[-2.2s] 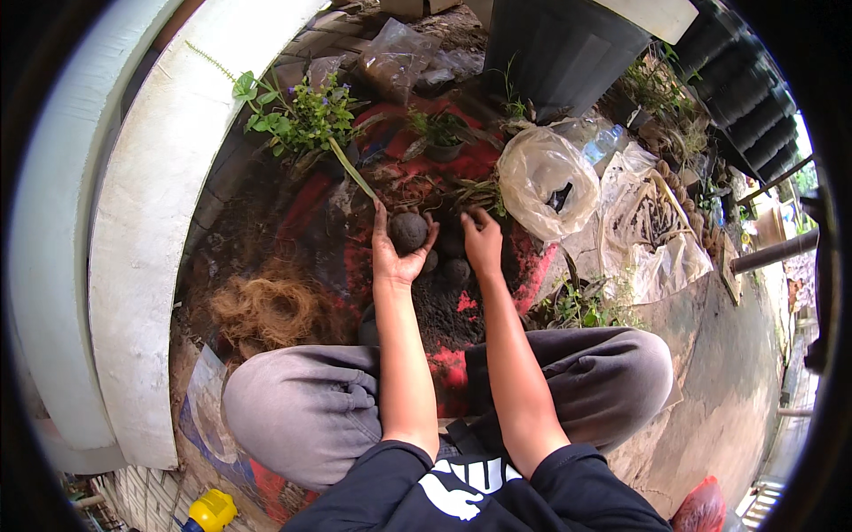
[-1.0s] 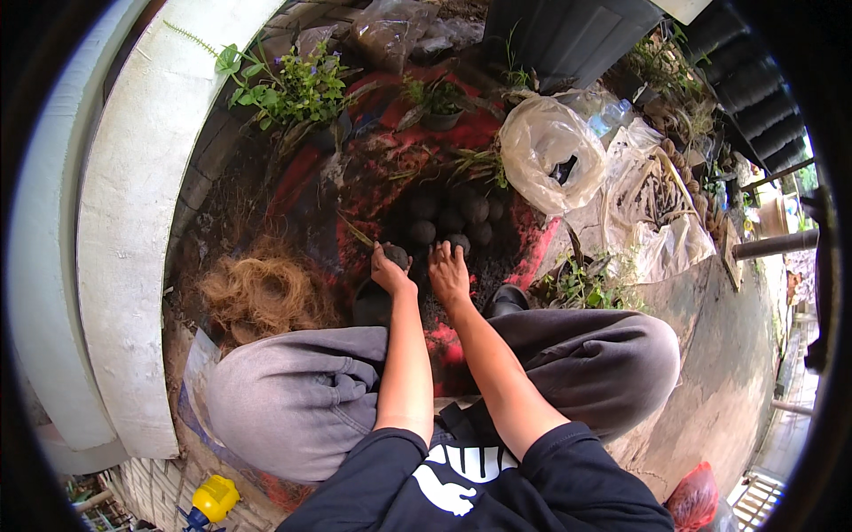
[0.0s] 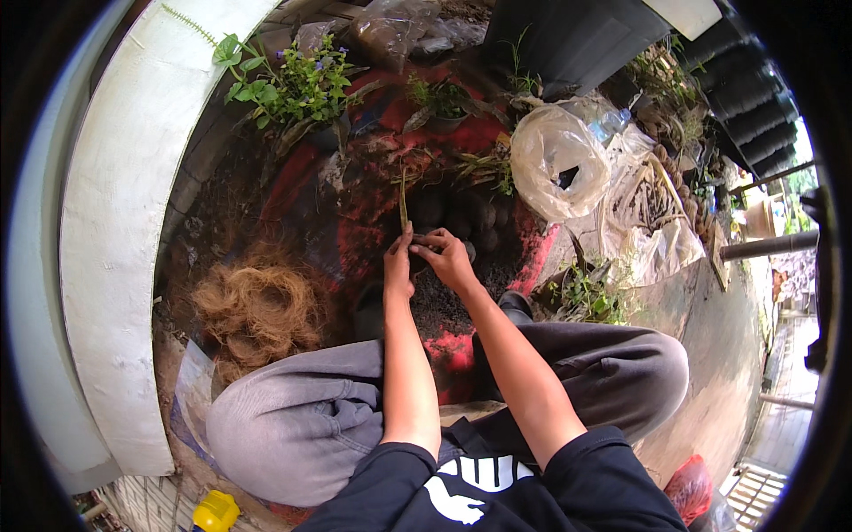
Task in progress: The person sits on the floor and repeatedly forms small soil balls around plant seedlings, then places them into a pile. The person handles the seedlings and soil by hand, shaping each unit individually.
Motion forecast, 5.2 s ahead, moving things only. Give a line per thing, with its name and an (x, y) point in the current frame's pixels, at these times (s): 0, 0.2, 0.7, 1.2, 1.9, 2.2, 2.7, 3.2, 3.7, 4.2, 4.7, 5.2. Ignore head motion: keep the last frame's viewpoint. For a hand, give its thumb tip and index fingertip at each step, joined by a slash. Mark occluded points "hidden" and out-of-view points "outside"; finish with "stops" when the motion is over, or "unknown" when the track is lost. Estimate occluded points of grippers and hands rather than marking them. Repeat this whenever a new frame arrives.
dark soil ball with a long-leaf seedling: (417, 253) (420, 250) (421, 245) (407, 229) (407, 257) (416, 257) (416, 252) (416, 257) stops
left hand: (405, 229)/(416, 233) (406, 228)/(418, 230) (396, 218)/(426, 225) (374, 205)/(393, 199) (406, 232)/(403, 233) (412, 233)/(409, 231) (415, 229)/(411, 225) (413, 237)/(409, 232) (410, 242)/(406, 239) stops
right hand: (414, 250)/(415, 240) (416, 243)/(423, 228) (424, 234)/(425, 223) (430, 212)/(421, 205) (422, 288)/(427, 257) (426, 284)/(430, 260) (438, 291)/(434, 282) (447, 282)/(445, 274) (439, 290)/(453, 269) (446, 287)/(451, 271) (448, 292)/(448, 278) (467, 275)/(470, 268)

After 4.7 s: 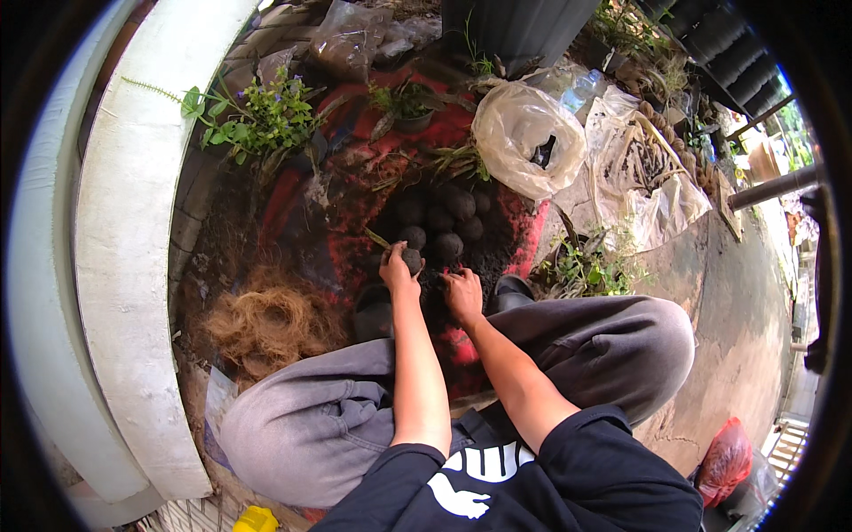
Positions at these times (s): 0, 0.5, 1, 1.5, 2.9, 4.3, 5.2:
dark soil ball with a long-leaf seedling: (410, 259) (408, 259) (412, 258) (408, 254) (403, 228) (393, 228) (358, 236)
left hand: (401, 241)/(398, 242) (399, 241)/(396, 243) (403, 240)/(400, 240) (398, 235)/(394, 236) (391, 193)/(394, 191) (377, 189)/(379, 193) (307, 245)/(331, 221)
right hand: (446, 286)/(444, 272) (462, 266)/(465, 259) (446, 283)/(441, 270) (457, 272)/(455, 265) (439, 140)/(433, 161) (410, 174)/(403, 181) (416, 167)/(415, 170)

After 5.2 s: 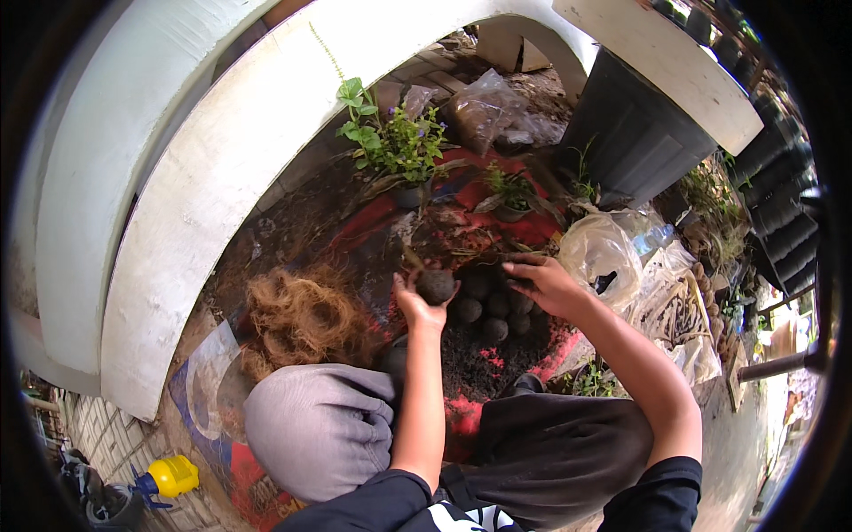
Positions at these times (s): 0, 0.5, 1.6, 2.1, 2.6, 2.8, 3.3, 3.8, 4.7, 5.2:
dark soil ball with a long-leaf seedling: (435, 286) (472, 272) (477, 284) (498, 296) (500, 292) (495, 279) (501, 288) (464, 273) (501, 273) (510, 273)
left hand: (389, 271)/(418, 261) (447, 251)/(469, 247) (454, 252)/(474, 248) (480, 260)/(500, 261) (473, 254)/(501, 264) (470, 249)/(497, 236) (485, 265)/(502, 258) (436, 248)/(462, 239) (463, 231)/(508, 234) (469, 235)/(507, 224)
right hand: (514, 255)/(508, 257) (530, 258)/(521, 258) (489, 278)/(474, 249) (504, 271)/(496, 248) (502, 270)/(502, 246) (500, 294)/(498, 248) (497, 283)/(492, 273) (462, 270)/(454, 253) (529, 246)/(502, 248) (546, 241)/(510, 246)

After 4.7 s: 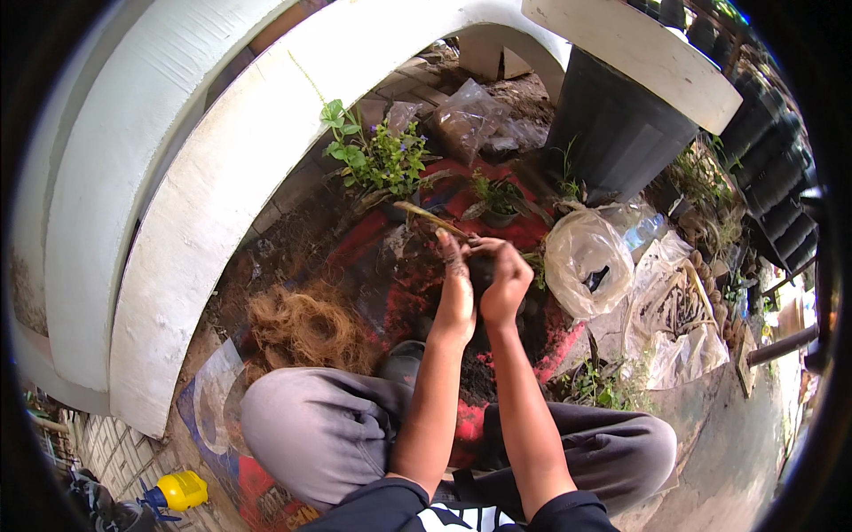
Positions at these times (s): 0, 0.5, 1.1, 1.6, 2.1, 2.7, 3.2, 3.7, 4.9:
dark soil ball with a long-leaf seedling: (479, 273) (491, 274) (480, 281) (474, 277) (459, 271) (452, 275) (476, 276) (471, 285) (461, 276)
left hand: (438, 235)/(485, 235) (449, 241)/(487, 227) (439, 226)/(495, 247) (415, 239)/(481, 235) (398, 238)/(467, 226) (391, 238)/(462, 230) (430, 221)/(489, 239) (403, 227)/(469, 236) (440, 229)/(455, 252)
right hand: (503, 243)/(479, 249) (523, 239)/(489, 247) (494, 259)/(480, 261) (470, 264)/(462, 258) (456, 264)/(447, 250) (445, 257)/(442, 250) (489, 247)/(472, 251) (481, 265)/(464, 263) (465, 257)/(459, 263)

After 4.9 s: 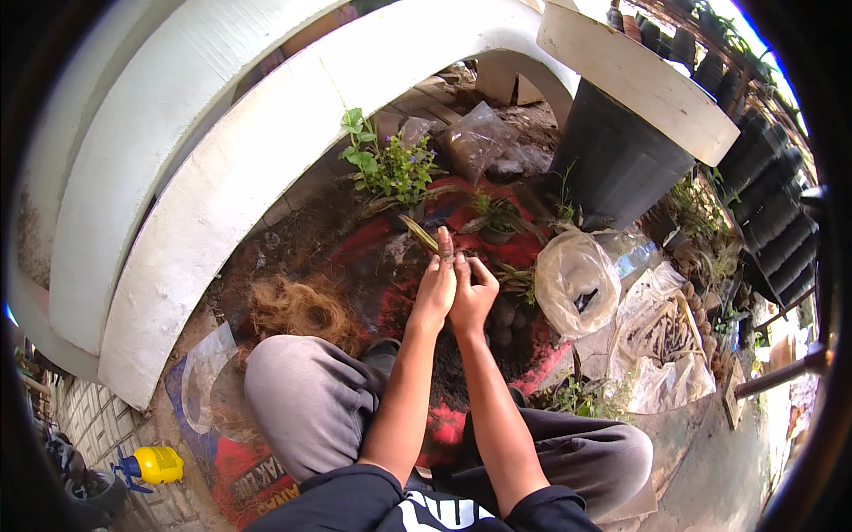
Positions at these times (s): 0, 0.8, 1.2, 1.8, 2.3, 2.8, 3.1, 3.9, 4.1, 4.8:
dark soil ball with a long-leaf seedling: (454, 277) (444, 278) (479, 267) (461, 272) (440, 281) (456, 267) (465, 268) (438, 327) (432, 332) (430, 346)
left hand: (439, 230)/(451, 256) (415, 228)/(457, 244) (421, 226)/(477, 224) (403, 233)/(467, 227) (401, 228)/(462, 233) (414, 224)/(463, 217) (432, 235)/(469, 239) (440, 308)/(441, 313) (430, 308)/(436, 316) (433, 327)/(433, 328)
right hand: (459, 259)/(453, 265) (458, 251)/(472, 218) (466, 253)/(471, 243) (449, 259)/(448, 249) (434, 268)/(424, 257) (493, 237)/(448, 230) (460, 246)/(464, 242) (453, 354)/(459, 347) (441, 362)/(453, 346) (441, 367)/(458, 349)

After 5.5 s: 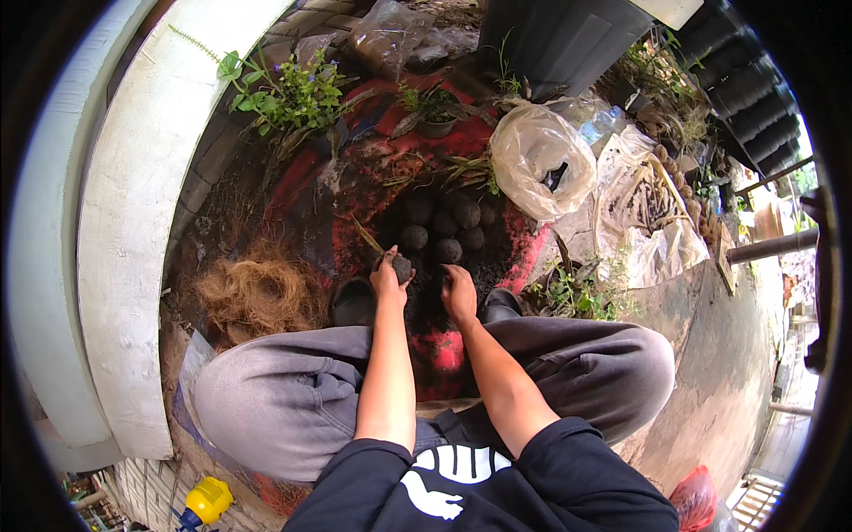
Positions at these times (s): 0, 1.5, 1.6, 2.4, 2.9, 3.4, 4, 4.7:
left hand: (395, 247)/(393, 249) (389, 248)/(389, 254) (389, 249)/(388, 256) (388, 250)/(386, 257) (390, 252)/(388, 259) (393, 253)/(390, 259) (425, 253)/(424, 256) (388, 236)/(399, 244)
right hand: (445, 278)/(444, 264) (430, 304)/(434, 280) (432, 303)/(436, 279) (432, 296)/(429, 283) (448, 276)/(450, 266) (440, 277)/(440, 271) (433, 273)/(433, 264) (431, 242)/(427, 237)

